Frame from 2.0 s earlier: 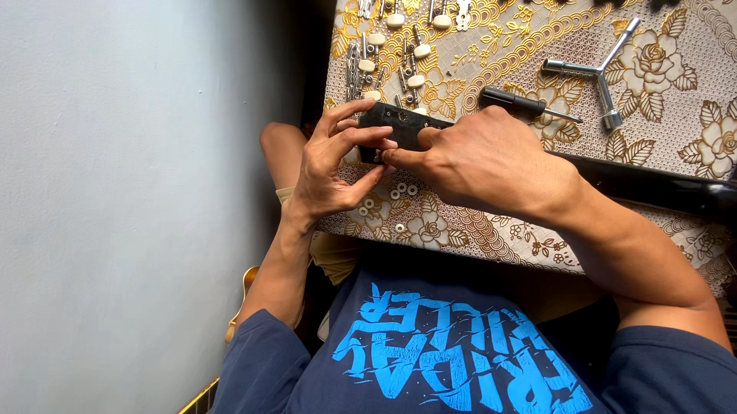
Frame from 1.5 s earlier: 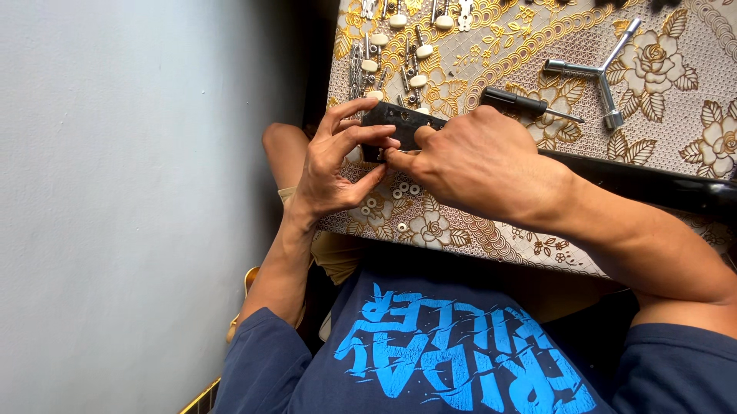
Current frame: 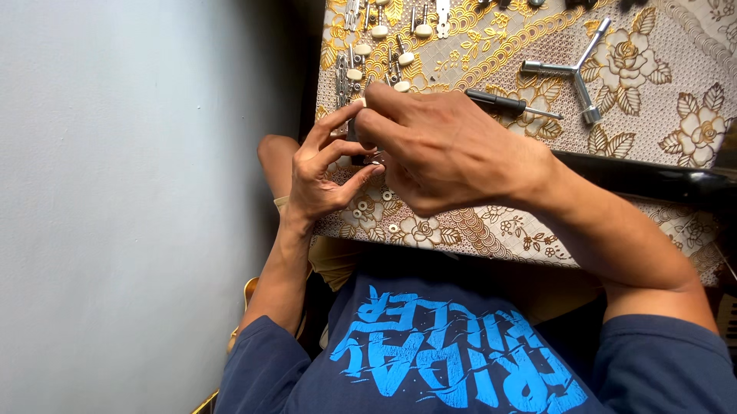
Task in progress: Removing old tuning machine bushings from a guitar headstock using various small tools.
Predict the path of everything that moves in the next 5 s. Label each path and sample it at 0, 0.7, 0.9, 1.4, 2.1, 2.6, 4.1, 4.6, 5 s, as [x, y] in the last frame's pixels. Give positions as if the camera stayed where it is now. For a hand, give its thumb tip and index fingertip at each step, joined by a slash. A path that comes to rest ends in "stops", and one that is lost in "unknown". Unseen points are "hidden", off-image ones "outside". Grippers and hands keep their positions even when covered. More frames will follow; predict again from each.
thin red-handled screwdriver: [375, 153] [395, 150] [390, 150] hidden hidden hidden hidden hidden hidden
left hand: [378, 165]/[370, 152] [390, 164]/[382, 152] [387, 163]/[383, 148] [380, 157]/[383, 145] [385, 161]/[384, 145] [378, 156]/[384, 147] stops
right hand: [380, 144]/[378, 138] [413, 140]/[405, 141] [398, 144]/[398, 144] [388, 141]/[409, 147] [405, 150]/[412, 155] [406, 150]/[416, 146] [418, 148]/[418, 149] [415, 148]/[417, 150] [409, 154]/[419, 153]

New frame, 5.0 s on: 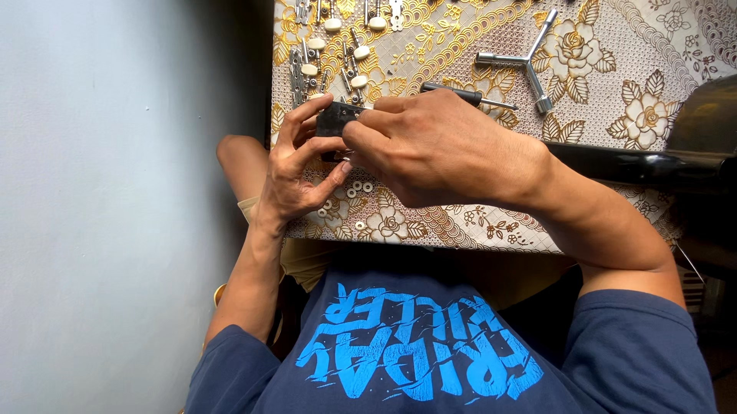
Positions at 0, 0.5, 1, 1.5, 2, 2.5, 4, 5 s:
thin red-handled screwdriver: hidden [360, 143] [358, 145] [437, 73] [391, 70] [387, 66] [456, 266] [401, 203]
left hand: [348, 162]/[349, 146] [348, 163]/[350, 149] [350, 160]/[350, 146] [350, 161]/[349, 141] [352, 160]/[345, 126] [357, 161]/[348, 131] [411, 241]/[411, 234] [375, 195]/[378, 198]
right hand: [367, 151]/[377, 149] [365, 137]/[382, 132] [382, 146]/[372, 142] [408, 94]/[441, 86] [387, 74]/[390, 64] [393, 65]/[404, 72] [422, 239]/[419, 239] [440, 216]/[408, 202]

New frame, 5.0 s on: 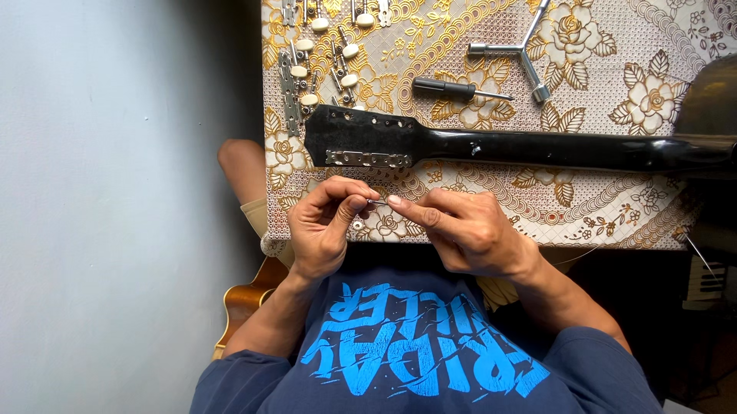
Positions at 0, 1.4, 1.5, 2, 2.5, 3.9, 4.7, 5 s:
left hand: [362, 195]/[367, 198] [397, 162]/[394, 148] [397, 161]/[394, 149] [396, 159]/[391, 149] [396, 157]/[390, 149] [397, 151]/[392, 143] [399, 157]/[398, 147] [398, 159]/[401, 147]
right hand: [429, 213]/[394, 201] [480, 177]/[437, 143] stops

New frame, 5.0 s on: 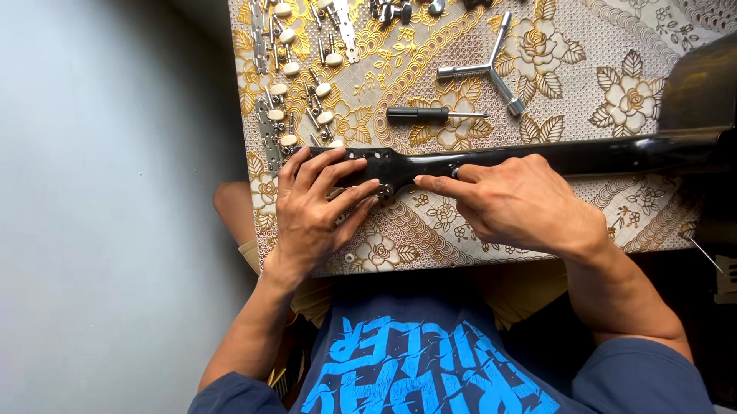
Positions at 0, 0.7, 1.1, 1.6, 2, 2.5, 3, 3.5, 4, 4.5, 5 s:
left hand: [377, 195]/[377, 184] [367, 198]/[359, 179] [365, 193]/[358, 180] [360, 203]/[349, 177] [355, 203]/[347, 180] [354, 200]/[350, 187] stops

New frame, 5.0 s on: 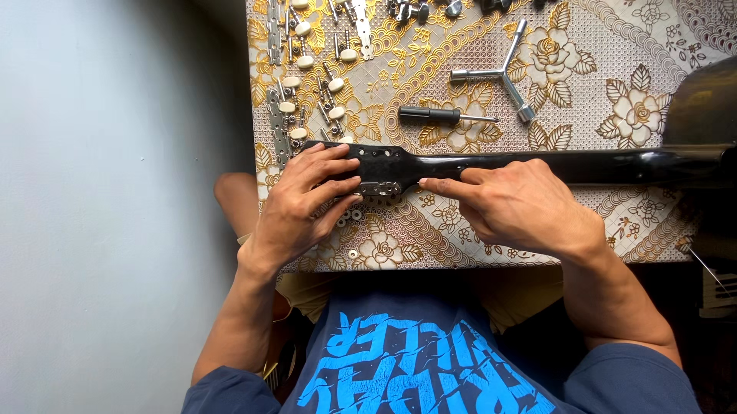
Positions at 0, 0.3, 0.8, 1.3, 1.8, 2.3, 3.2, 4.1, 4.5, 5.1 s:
left hand: [360, 196]/[358, 185] [361, 194]/[358, 185] [356, 195]/[352, 170] [359, 206]/[345, 176] [358, 197]/[354, 180] [357, 195]/[353, 180] [359, 197]/[354, 184] stops
right hand: [464, 202]/[423, 178] [463, 203]/[422, 179] [458, 204]/[416, 181] [457, 205]/[415, 180] [460, 204]/[418, 179] [459, 204]/[418, 181] [434, 207]/[391, 188] [417, 192]/[367, 182] [418, 198]/[414, 194] [425, 180]/[407, 180]

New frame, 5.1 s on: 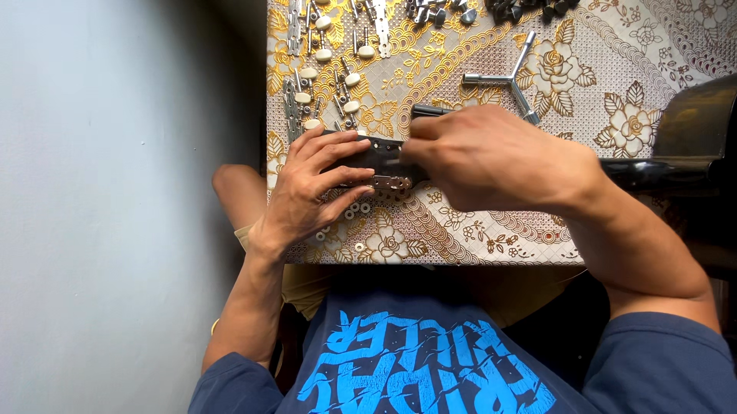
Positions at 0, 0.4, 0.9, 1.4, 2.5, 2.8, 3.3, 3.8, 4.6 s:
thin red-handled screwdriver: hidden [460, 210] [448, 212] [437, 214] [429, 216] [430, 209] [419, 219] [454, 271] [402, 230]
right hand: [447, 168]/[427, 169] [450, 211]/[453, 207] [444, 210]/[439, 207] [433, 209]/[441, 206] [421, 210]/[418, 208] [421, 208]/[417, 206] [413, 212]/[412, 211] [423, 238]/[417, 235] [431, 243]/[404, 226]

